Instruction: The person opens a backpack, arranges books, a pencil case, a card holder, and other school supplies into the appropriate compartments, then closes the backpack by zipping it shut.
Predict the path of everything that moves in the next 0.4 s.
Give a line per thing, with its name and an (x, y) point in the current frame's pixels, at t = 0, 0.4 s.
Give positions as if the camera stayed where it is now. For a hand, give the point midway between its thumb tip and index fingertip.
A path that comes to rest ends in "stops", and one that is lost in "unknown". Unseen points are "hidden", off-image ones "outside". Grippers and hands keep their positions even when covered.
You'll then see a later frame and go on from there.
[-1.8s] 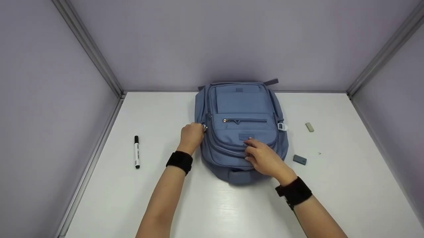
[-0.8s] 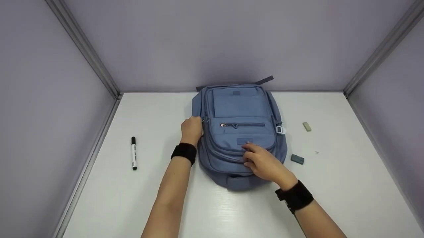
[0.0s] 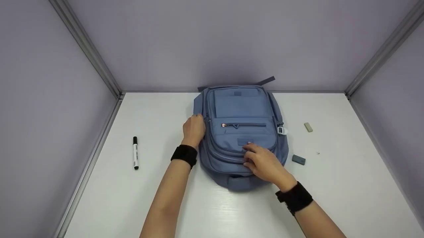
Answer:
right hand: (244, 161) (246, 151)

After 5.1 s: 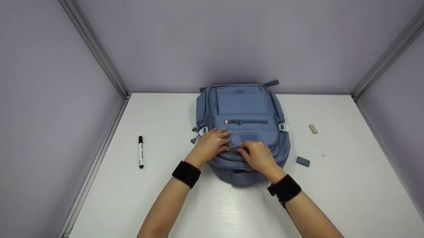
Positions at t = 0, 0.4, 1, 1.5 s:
right hand: (239, 148) (245, 152) (260, 152) (277, 150)

